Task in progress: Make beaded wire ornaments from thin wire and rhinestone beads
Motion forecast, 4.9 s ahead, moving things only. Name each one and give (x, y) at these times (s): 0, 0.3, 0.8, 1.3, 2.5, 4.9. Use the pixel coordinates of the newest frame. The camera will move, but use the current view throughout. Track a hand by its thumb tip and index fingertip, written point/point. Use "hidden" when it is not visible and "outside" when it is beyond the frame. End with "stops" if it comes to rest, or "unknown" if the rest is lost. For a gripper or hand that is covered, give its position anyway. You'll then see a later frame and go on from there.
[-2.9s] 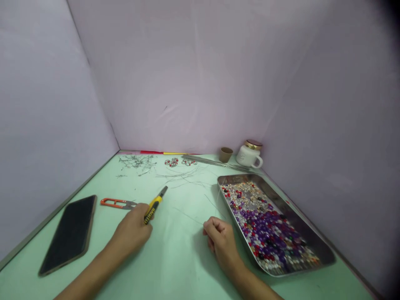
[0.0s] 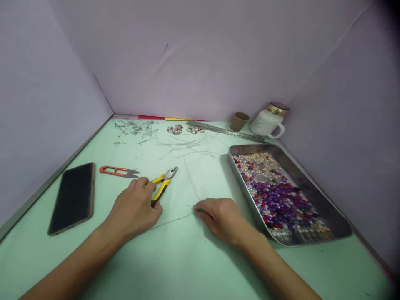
yellow and black pliers: (159, 184) (156, 183) (171, 212) (172, 212) (175, 216) hidden
long thin bent wire: (196, 209) (207, 191) (212, 190) stops
left hand: (156, 199)/(155, 192) (150, 197)/(150, 188) (174, 218)/(186, 220) (170, 230)/(178, 217) (157, 240)/(179, 206) unknown
right hand: (201, 211)/(197, 211) (209, 194)/(207, 194) (211, 196)/(205, 204) (212, 199)/(205, 209) (209, 201)/(202, 210) (214, 209)/(213, 217)

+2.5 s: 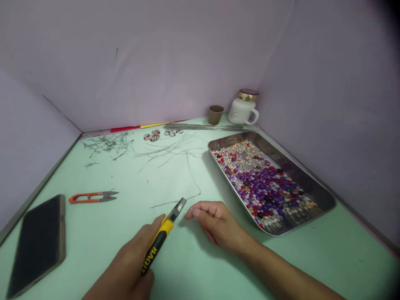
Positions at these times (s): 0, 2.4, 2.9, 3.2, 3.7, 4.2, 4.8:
yellow and black pliers: (161, 234) hidden hidden hidden (158, 230) (141, 185) (132, 196)
short straight wire piece: (185, 214) (190, 218) (189, 218) (190, 218) (188, 214) (185, 219) (180, 235)
right hand: (190, 210)/(186, 221) (196, 218)/(196, 228) (196, 219)/(197, 227) (196, 219)/(197, 227) (196, 208)/(193, 217) (191, 208)/(189, 215) (182, 233)/(183, 240)

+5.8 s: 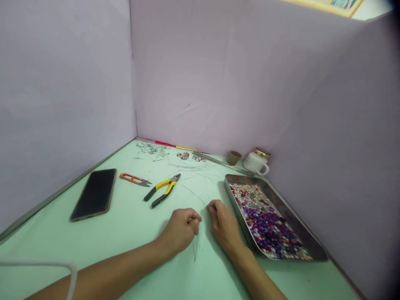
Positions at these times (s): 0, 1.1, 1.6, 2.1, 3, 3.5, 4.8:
long thin bent wire: (207, 206) (194, 276) (206, 271) (204, 262) (187, 249) (183, 249) (197, 232)
short straight wire piece: (197, 242) (199, 244) (200, 242) stops
left hand: (198, 221)/(201, 225) (190, 225)/(196, 230) (188, 222)/(190, 226) (195, 216)/(195, 224) (203, 213)/(199, 217) (207, 223)/(206, 224) (197, 230)/(197, 239)
right hand: (212, 209)/(208, 210) (211, 234)/(214, 235) (207, 218)/(202, 218) (206, 221)/(202, 219) (211, 225)/(205, 218) (206, 227)/(208, 228) (205, 233)/(202, 230)

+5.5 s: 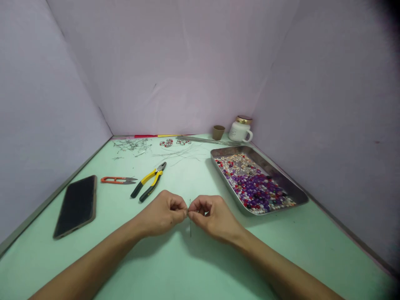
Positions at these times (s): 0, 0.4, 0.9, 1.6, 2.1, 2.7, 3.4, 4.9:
long thin bent wire: (186, 214) (186, 211) (185, 207) (180, 195) (178, 198) (162, 242) (182, 214) (151, 249)
left hand: (187, 214)/(183, 220) (187, 214)/(186, 217) (188, 203)/(186, 211) (177, 188)/(177, 192) (176, 187)/(177, 191) (190, 204)/(191, 209) (186, 213)/(185, 214) (185, 216)/(181, 217)
right hand: (191, 215)/(190, 216) (191, 209)/(190, 211) (188, 206)/(190, 207) (186, 207)/(184, 211) (183, 217)/(184, 217) (188, 206)/(195, 209) (187, 210)/(184, 204) (186, 217)/(186, 212)

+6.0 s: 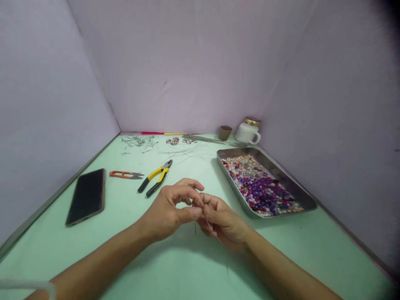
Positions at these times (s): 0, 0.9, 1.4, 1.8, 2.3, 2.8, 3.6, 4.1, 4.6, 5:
long thin bent wire: (206, 222) (191, 208) (192, 175) (188, 177) (188, 177) (188, 178) (188, 178) (186, 179) (186, 181) (185, 184)
short straight wire piece: (196, 223) (188, 220) (191, 215) (192, 216) stops
left hand: (202, 213)/(202, 211) (183, 189)/(194, 185) (181, 183)/(186, 182) (182, 186)/(181, 190) (183, 188)/(182, 187) (181, 187)/(182, 191) (182, 191)/(180, 194) (180, 196)/(178, 199) (178, 193)/(178, 199) (176, 196)/(177, 202)
right hand: (203, 209)/(197, 209) (181, 189)/(180, 184) (184, 187)/(187, 188) (184, 189)/(184, 187) (183, 188)/(186, 189) (186, 186)/(185, 192) (184, 186)/(185, 193) (185, 190)/(186, 198) (181, 191)/(183, 198) (181, 197)/(184, 202)

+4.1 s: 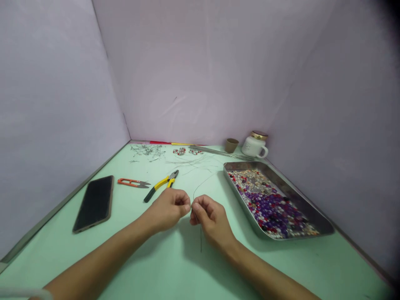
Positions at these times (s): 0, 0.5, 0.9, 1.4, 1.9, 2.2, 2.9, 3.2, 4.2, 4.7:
long thin bent wire: (194, 192) (194, 193) (193, 197) (206, 187) (197, 195) (198, 193) (197, 198) (195, 200) (187, 232) (189, 233)
left hand: (188, 208)/(186, 212) (185, 206)/(185, 212) (183, 208)/(185, 214) (188, 196)/(189, 197) (184, 204)/(188, 212) (184, 201)/(194, 198) (191, 204)/(190, 207) (187, 207)/(188, 209) (187, 215)/(189, 217) (190, 214)/(190, 217)
right hand: (193, 203)/(193, 211) (189, 204)/(191, 211) (189, 210)/(192, 215) (200, 198)/(199, 202) (194, 207)/(194, 211) (193, 202)/(193, 207) (192, 203)/(193, 208) (190, 205)/(191, 210) (195, 213)/(192, 215) (197, 213)/(195, 215)

